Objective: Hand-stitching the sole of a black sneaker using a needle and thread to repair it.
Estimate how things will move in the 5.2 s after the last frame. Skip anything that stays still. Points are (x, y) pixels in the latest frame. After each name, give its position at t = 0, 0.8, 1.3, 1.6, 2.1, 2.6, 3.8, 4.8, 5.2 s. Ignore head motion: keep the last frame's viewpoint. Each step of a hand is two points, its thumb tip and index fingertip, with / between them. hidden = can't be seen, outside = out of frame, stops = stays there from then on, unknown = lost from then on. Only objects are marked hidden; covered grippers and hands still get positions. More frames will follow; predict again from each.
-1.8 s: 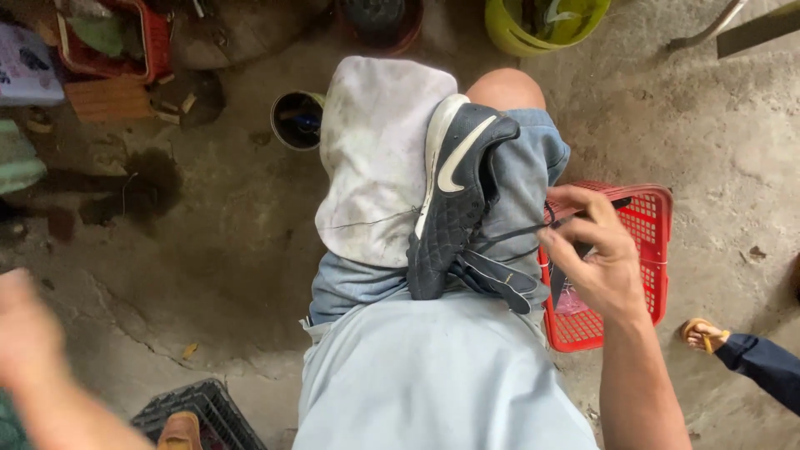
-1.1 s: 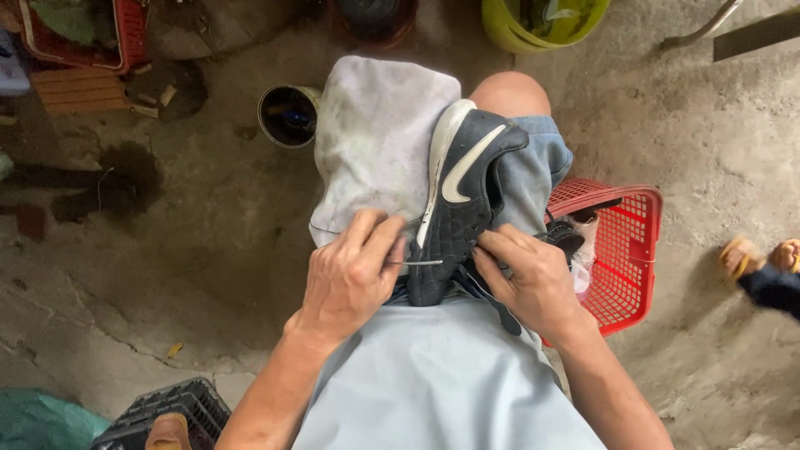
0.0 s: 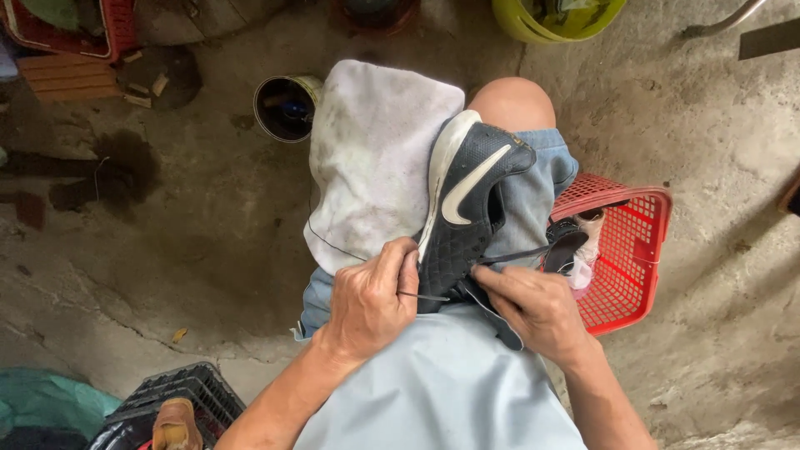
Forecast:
black sneaker with white swoosh: (465, 207) (473, 205) (476, 209) (466, 189) (471, 184) (472, 189) (458, 187) (433, 205) (434, 207)
stitching awl needle: (412, 295) (411, 279) (411, 268) (409, 253) (410, 244) (417, 243) hidden hidden hidden
left hand: (414, 254)/(417, 254) (375, 277)/(377, 258) (389, 295)/(410, 267) (379, 286)/(404, 254) (380, 275)/(405, 244) (390, 266)/(416, 239) (403, 254)/(438, 230) (372, 257)/(387, 256) (381, 257)/(382, 257)
right hand: (490, 286)/(472, 275) (437, 275)/(439, 260) (443, 280)/(445, 270) (438, 264)/(445, 262) (440, 255)/(448, 260) (440, 259)/(448, 265) (444, 252)/(441, 239) (622, 238)/(628, 231) (529, 332)/(523, 330)

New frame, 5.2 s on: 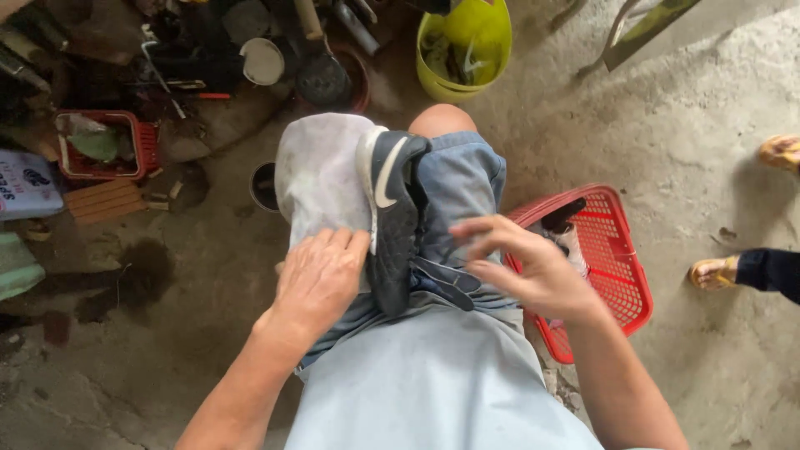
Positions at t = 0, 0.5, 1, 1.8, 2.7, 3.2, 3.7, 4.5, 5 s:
black sneaker with white swoosh: (394, 212) (401, 218) (406, 205) (410, 201) (405, 203) (407, 199) (409, 200) stops
stitching awl needle: hidden hidden (378, 243) (256, 254) hidden hidden hidden (385, 266) (17, 377)
thin black thread: hidden hidden hidden (341, 241) (357, 229) (344, 234) (330, 238) (316, 248) (338, 252)
left hand: (352, 256)/(356, 258) (365, 250)/(363, 257) (378, 259)/(364, 251) (302, 267)/(236, 265) (340, 216)/(341, 210) (353, 225)/(357, 229) (386, 259)/(372, 292) (349, 238)/(369, 237) (88, 342)/(89, 368)
right hand: (473, 266)/(470, 267) (422, 243)/(408, 232) (427, 250)/(414, 238) (435, 243)/(450, 248) (401, 253)/(413, 233) (389, 246)/(407, 222) (387, 252)/(416, 215) (514, 233)/(519, 221) (426, 246)/(439, 249)

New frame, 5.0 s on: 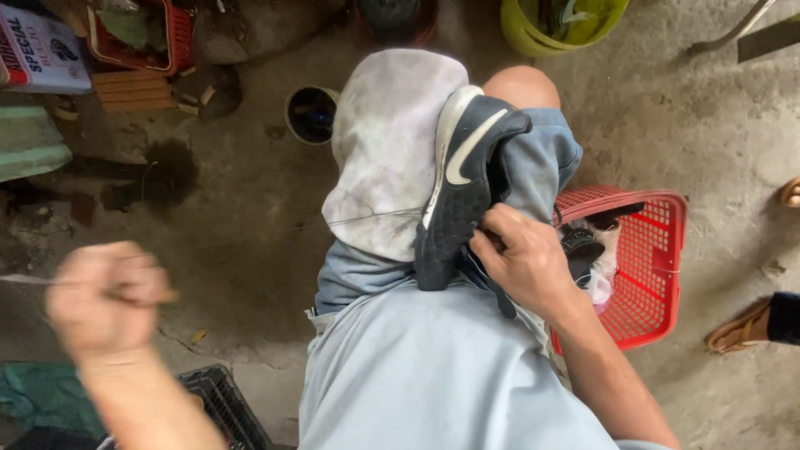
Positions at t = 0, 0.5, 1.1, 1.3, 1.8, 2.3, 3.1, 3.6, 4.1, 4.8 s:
black sneaker with white swoosh: (462, 185) (464, 185) (469, 181) (472, 180) (473, 181) (463, 180) (474, 174) (473, 170) (466, 170) (464, 169)
stitching awl needle: (40, 280) (215, 269) (404, 257) (391, 257) (390, 251) (376, 215) (416, 225) (421, 217) hidden hidden
thin black thread: (372, 215) (370, 216) (344, 208) (345, 204) (347, 201) (416, 198) stops
left hand: (110, 256)/(111, 282) (289, 206)/(276, 213) (419, 234)/(420, 234) (421, 243)/(425, 238) (414, 233)/(422, 230) (373, 247)/(378, 214) (387, 248)/(412, 233) (388, 242)/(415, 224) (398, 230)/(429, 218) (408, 234)/(437, 213)
right hand: (469, 231)/(483, 238) (604, 233)/(567, 266) (476, 235)/(475, 241) (485, 245)/(474, 240) (495, 259)/(474, 245) (426, 248)/(442, 240) (443, 239)/(445, 226) (437, 242)/(447, 231) (445, 237)/(451, 233) (446, 232)/(454, 239)

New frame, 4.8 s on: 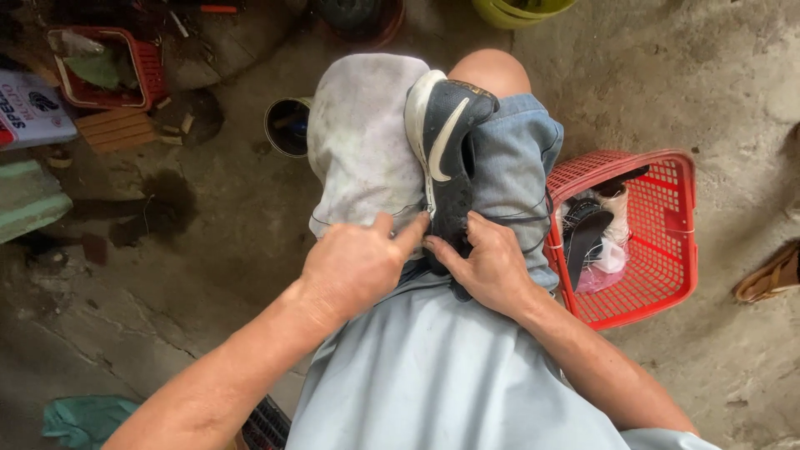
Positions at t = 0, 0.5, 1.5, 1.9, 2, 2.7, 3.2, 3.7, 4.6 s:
black sneaker with white swoosh: (445, 170) (452, 166) (412, 210) (413, 210) (412, 209) (415, 207) (417, 203) (414, 204) (441, 192)
thin black thread: (402, 209) (402, 209) (402, 209) (375, 219) (375, 218) (373, 231) (377, 211) (372, 224) (399, 207)
left hand: (397, 245)/(424, 219) (395, 241)/(426, 216) (349, 253)/(373, 242) (350, 253)/(372, 244) (350, 254)/(371, 243) (359, 248)/(366, 249) (357, 249)/(364, 250) (360, 248)/(364, 252) (385, 235)/(391, 240)
right hand: (436, 237)/(446, 242) (440, 235)/(447, 236) (466, 264)/(463, 258) (471, 255)/(466, 250) (471, 254)/(470, 248) (510, 273)/(504, 264) (458, 258)/(462, 249) (533, 273)/(528, 264) (453, 230)/(444, 220)

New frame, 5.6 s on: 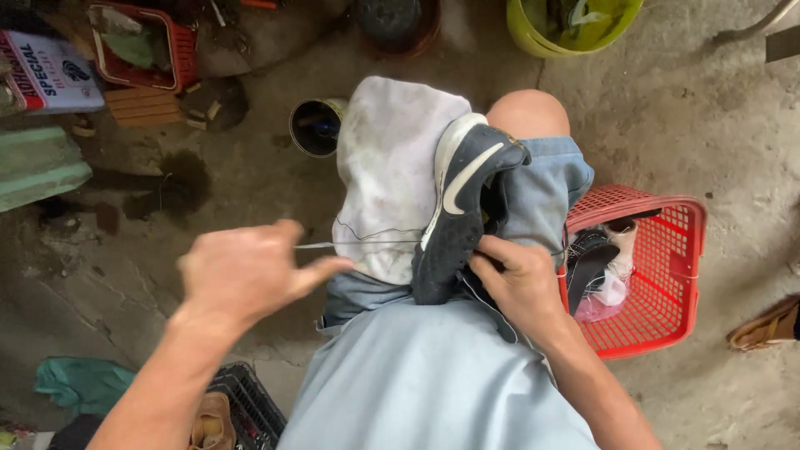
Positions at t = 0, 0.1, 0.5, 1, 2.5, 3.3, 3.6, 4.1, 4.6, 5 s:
stitching awl needle: (302, 246) (302, 255) (319, 261) (403, 274) (407, 277) (129, 339) (215, 325) (415, 291) (398, 294) (375, 274)
thin black thread: (375, 235) (375, 237) (385, 230) (365, 237) (382, 237) (382, 241) (371, 250) (342, 247) stops
left hand: (346, 276)/(283, 259) (345, 281)/(286, 263) (363, 248)/(352, 261) (407, 267)/(404, 268) (349, 261)/(380, 280) (105, 291)/(105, 316) (214, 249)/(204, 246) (413, 262)/(416, 256) (410, 258)/(419, 255) (368, 286)/(378, 269)
right hand: (473, 257)/(466, 250) (478, 254)/(472, 261) (548, 271)/(558, 232) (440, 277)/(467, 257) (635, 252)/(650, 279) (488, 260)/(506, 281) (580, 292)/(568, 305) (483, 265)/(490, 258) (505, 272)/(528, 296) (420, 285)/(438, 266)

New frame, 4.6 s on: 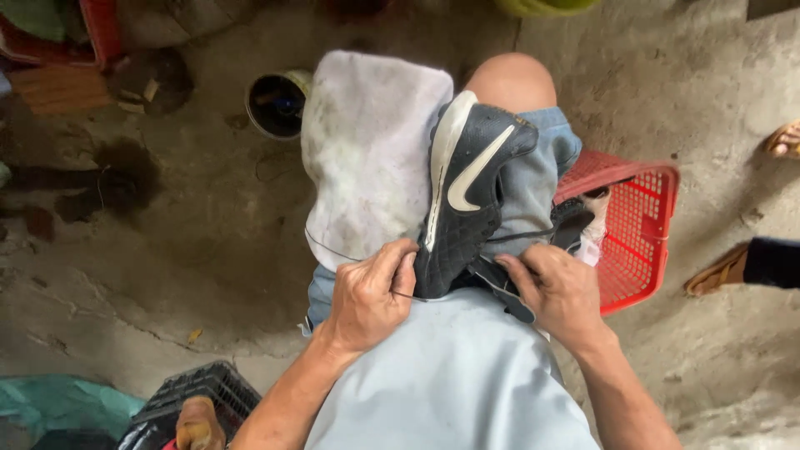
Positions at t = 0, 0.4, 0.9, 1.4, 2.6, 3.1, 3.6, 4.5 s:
black sneaker with white swoosh: (468, 195) (463, 201) (480, 206) (481, 203) (458, 191) (452, 188) (446, 185) (452, 181)
stitching awl needle: (400, 295) (376, 279) (413, 294) (414, 285) hidden hidden hidden hidden
left hand: (409, 256)/(418, 251) (369, 293)/(379, 274) (378, 320)/(406, 296) (377, 314)/(407, 289) (375, 282)/(412, 246) (386, 280)/(417, 243) (391, 278)/(422, 243) (408, 255)/(427, 231)
right hand: (505, 259)/(529, 281) (422, 283)/(438, 260) (457, 291)/(452, 260) (455, 288)/(449, 257) (439, 273)/(443, 264) (448, 265)/(439, 250) (448, 261)/(439, 247) (446, 253)/(442, 249)

